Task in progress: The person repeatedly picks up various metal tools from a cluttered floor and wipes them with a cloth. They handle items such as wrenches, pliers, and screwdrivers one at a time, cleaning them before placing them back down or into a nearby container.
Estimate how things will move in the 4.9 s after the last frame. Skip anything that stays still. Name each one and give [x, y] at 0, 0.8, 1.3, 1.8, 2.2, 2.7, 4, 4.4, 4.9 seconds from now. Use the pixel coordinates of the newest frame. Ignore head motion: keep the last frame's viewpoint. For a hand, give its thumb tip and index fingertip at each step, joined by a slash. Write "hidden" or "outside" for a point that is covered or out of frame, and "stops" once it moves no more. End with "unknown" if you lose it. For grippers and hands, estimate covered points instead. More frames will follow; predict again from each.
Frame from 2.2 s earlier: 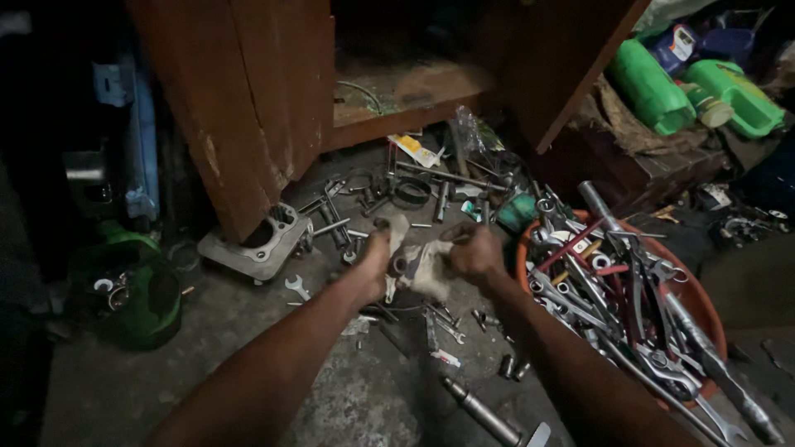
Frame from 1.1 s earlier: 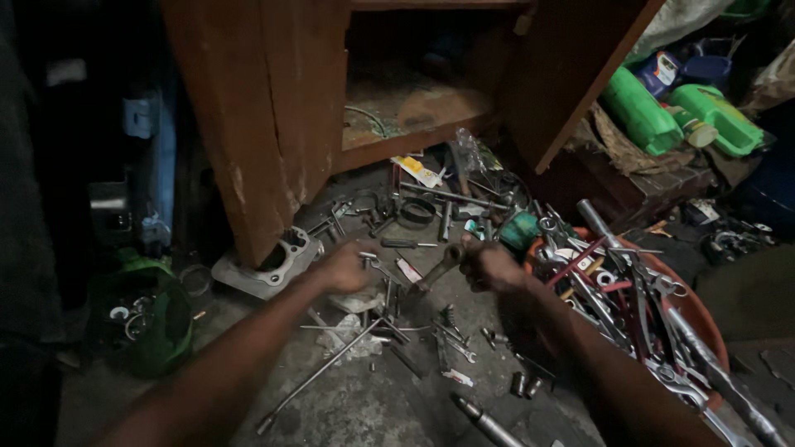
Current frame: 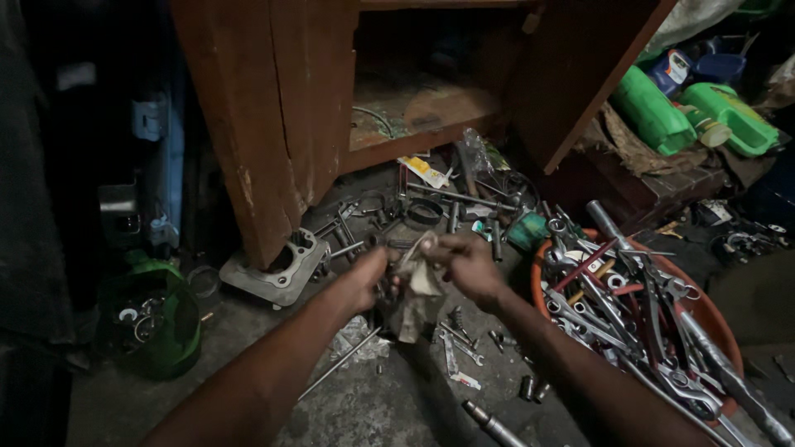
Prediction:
dirty beige cloth: [417, 288] [428, 296] [434, 297] [432, 307] [435, 303] [444, 307] [434, 320] [426, 315] [441, 295]
dark ring-ended metal tool: [394, 261] [401, 250] [413, 253] [417, 250] [419, 255] [422, 262] [425, 272] [416, 257] [420, 262]
left hand: [395, 257]/[407, 264] [420, 283]/[418, 271] [423, 291]/[421, 289] [428, 279]/[433, 281] [428, 280]/[432, 284] [422, 293]/[421, 283] [433, 296]/[430, 304] [430, 287]/[434, 291] [414, 293]/[424, 278]
right hand: [433, 249]/[422, 252] [422, 248]/[419, 240] [446, 249]/[438, 236] [445, 259]/[432, 249] [447, 253]/[436, 247] [446, 264]/[435, 256] [450, 265]/[444, 254] [435, 257]/[429, 254] [442, 259]/[438, 257]

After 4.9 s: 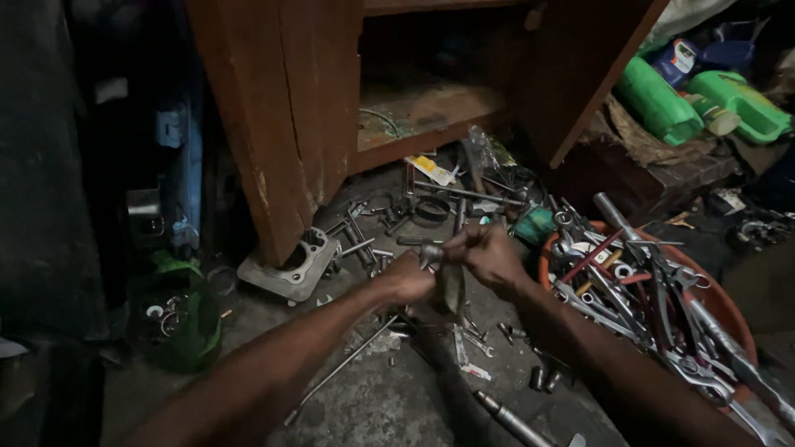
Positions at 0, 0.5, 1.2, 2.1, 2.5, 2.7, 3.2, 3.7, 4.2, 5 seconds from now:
dirty beige cloth: [450, 288] [433, 309] [435, 310] [433, 298] [425, 294] [437, 276] [468, 238] [614, 300] [420, 307] [408, 269]
dark ring-ended metal tool: [429, 257] [432, 250] hidden [422, 263] [418, 258] [423, 257] [430, 243] [350, 220] [434, 239] [644, 257]
left hand: [423, 287]/[432, 272] [437, 277]/[424, 271] [442, 275]/[439, 260] [427, 293]/[422, 292] [419, 274]/[418, 279] [435, 276]/[434, 288] [437, 256]/[436, 248] [361, 232]/[368, 233] [436, 204]/[446, 228] [416, 226]/[423, 223]
right hand: [449, 253]/[446, 251] [455, 255]/[451, 236] [453, 264]/[439, 253] [472, 193]/[471, 197] [452, 191]/[458, 188] [451, 264]/[451, 206] [500, 232]/[504, 219] [585, 255]/[593, 237] [439, 220]/[428, 251] [647, 264]/[657, 265]

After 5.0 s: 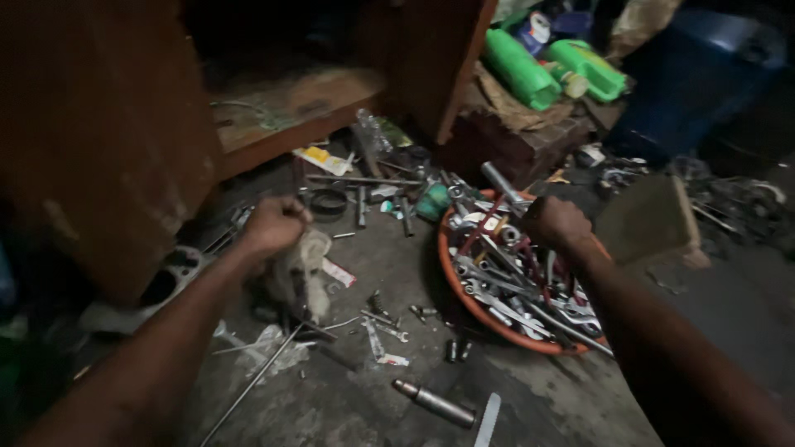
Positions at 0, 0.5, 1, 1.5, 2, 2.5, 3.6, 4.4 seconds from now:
dirty beige cloth: [302, 271] [270, 261] [213, 275] [232, 275] [272, 265] [300, 247] [334, 276] [309, 268]
silver open-end wrench: hidden hidden hidden hidden [281, 215] [318, 145] [383, 127] hidden
left hand: [302, 223]/[310, 219] [265, 243]/[281, 249] [190, 227]/[218, 242] [226, 234]/[249, 242] [275, 236]/[294, 237] [285, 209]/[294, 227] [294, 255]/[322, 262] [285, 221]/[324, 231]
right hand: [529, 220]/[539, 219] [381, 270]/[384, 261] [327, 295]/[332, 291] [340, 295]/[343, 292] [298, 242]/[295, 246] [327, 182]/[327, 185] [399, 140]/[391, 149] [324, 259]/[340, 258]

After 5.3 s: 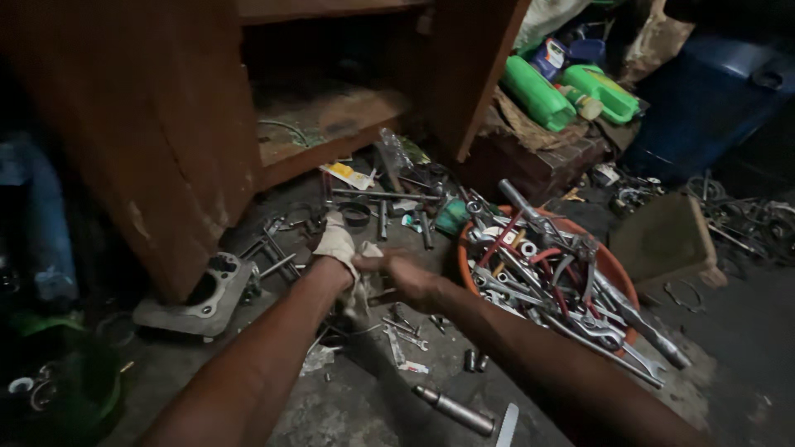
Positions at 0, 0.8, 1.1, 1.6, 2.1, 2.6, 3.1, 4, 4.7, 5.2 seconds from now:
dirty beige cloth: [345, 258] [385, 247] [386, 266] [380, 260] [384, 254] [380, 250] [363, 260] [363, 265] [370, 256] [369, 259]
left hand: [347, 216]/[358, 217] [389, 216]/[393, 210] [385, 247]/[387, 235] [366, 232]/[372, 223] [385, 212]/[405, 231] [370, 221]/[383, 218] [355, 240]/[368, 228] [357, 245]/[364, 238] [357, 240]/[363, 230] [362, 241]/[359, 228]
right hand: [361, 258]/[358, 265] [411, 255]/[410, 253] [428, 263]/[431, 267] [416, 252]/[411, 256] [416, 257]/[412, 250] [424, 232]/[418, 235] [413, 272]/[402, 248] [400, 272]/[396, 261] [395, 267]/[393, 246] [409, 246]/[412, 239]

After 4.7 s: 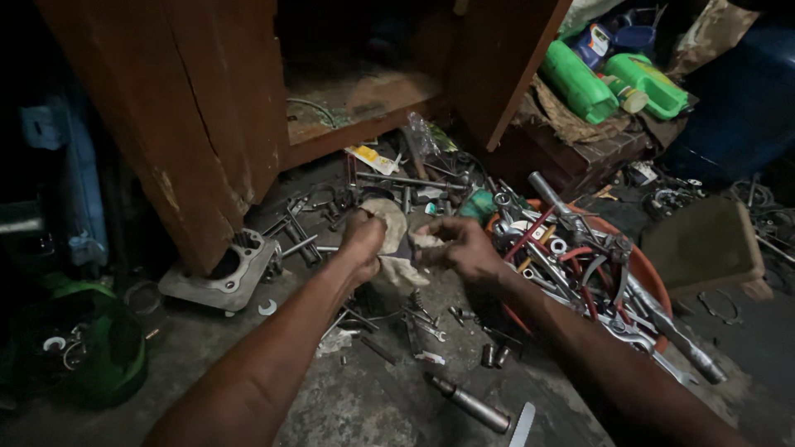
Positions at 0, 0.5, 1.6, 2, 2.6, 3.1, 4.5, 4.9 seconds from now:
dirty beige cloth: [395, 242] [392, 246] [362, 242] [296, 260] [263, 272] [328, 289] [408, 280] [412, 282]
silver open-end wrench: [416, 246] hidden [583, 230] hidden hidden hidden hidden hidden
small metal wrench: hidden hidden hidden hidden hidden [392, 238] [429, 240] [451, 236]
left hand: [383, 226]/[389, 216] [387, 226]/[384, 213] [333, 205]/[356, 219] [297, 238]/[311, 234] [231, 255]/[243, 253] [308, 242]/[333, 248] [401, 274]/[411, 267] [396, 268]/[409, 259]
right hand: [422, 255]/[420, 234] [436, 235]/[438, 228] [571, 235]/[579, 242] [435, 276]/[433, 266] [361, 309]/[371, 296] [387, 237]/[391, 245] [427, 237]/[436, 237] [459, 249]/[451, 233]

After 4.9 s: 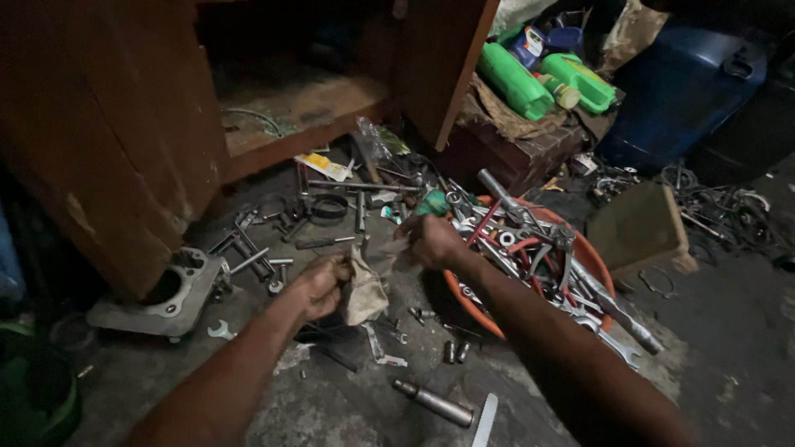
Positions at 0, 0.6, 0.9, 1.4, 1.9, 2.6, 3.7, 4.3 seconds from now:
dirty beige cloth: [365, 286] [363, 267] [355, 275] [349, 269] [308, 269] [287, 261] [312, 286] [324, 271]
small metal wrench: [400, 236] [370, 232] [370, 232] [399, 226] [550, 234] hidden hidden hidden
thin silver metal tool: hidden hidden hidden hidden hidden hidden [330, 234] [350, 231]
left hand: [347, 273]/[360, 263] [345, 254]/[358, 243] [352, 249]/[367, 255] [340, 246]/[347, 239] [294, 234]/[315, 234] [268, 250]/[286, 242] [311, 252]/[325, 259] [328, 261]/[323, 259]
right hand: [408, 249]/[400, 233] [375, 218]/[371, 226] [377, 221]/[369, 225] [411, 207]/[399, 212] [550, 226]/[560, 233] [398, 287]/[401, 286] [343, 220]/[336, 229] [357, 215]/[359, 225]

